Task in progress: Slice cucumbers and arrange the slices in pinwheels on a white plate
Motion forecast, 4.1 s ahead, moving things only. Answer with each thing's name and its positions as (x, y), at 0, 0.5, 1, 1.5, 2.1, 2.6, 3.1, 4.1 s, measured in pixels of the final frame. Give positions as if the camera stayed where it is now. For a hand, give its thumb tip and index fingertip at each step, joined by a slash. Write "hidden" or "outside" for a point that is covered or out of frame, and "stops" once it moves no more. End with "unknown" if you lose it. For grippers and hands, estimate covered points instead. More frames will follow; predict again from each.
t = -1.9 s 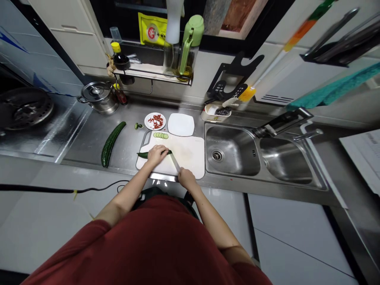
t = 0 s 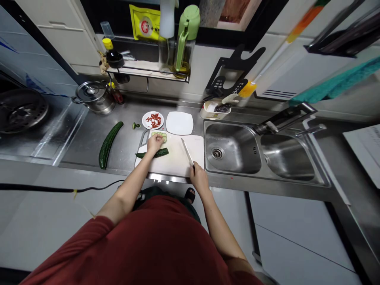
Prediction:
kitchen cleaver with black handle: (188, 154) (190, 155) (188, 155) (187, 154) (180, 153) (177, 153) (176, 153) (172, 156)
right hand: (192, 167)/(192, 161) (191, 168)/(191, 168) (191, 167)/(191, 167) (189, 166)/(190, 169) (183, 166)/(185, 169) (180, 165)/(182, 168) (179, 166)/(181, 166) (177, 168)/(178, 166)

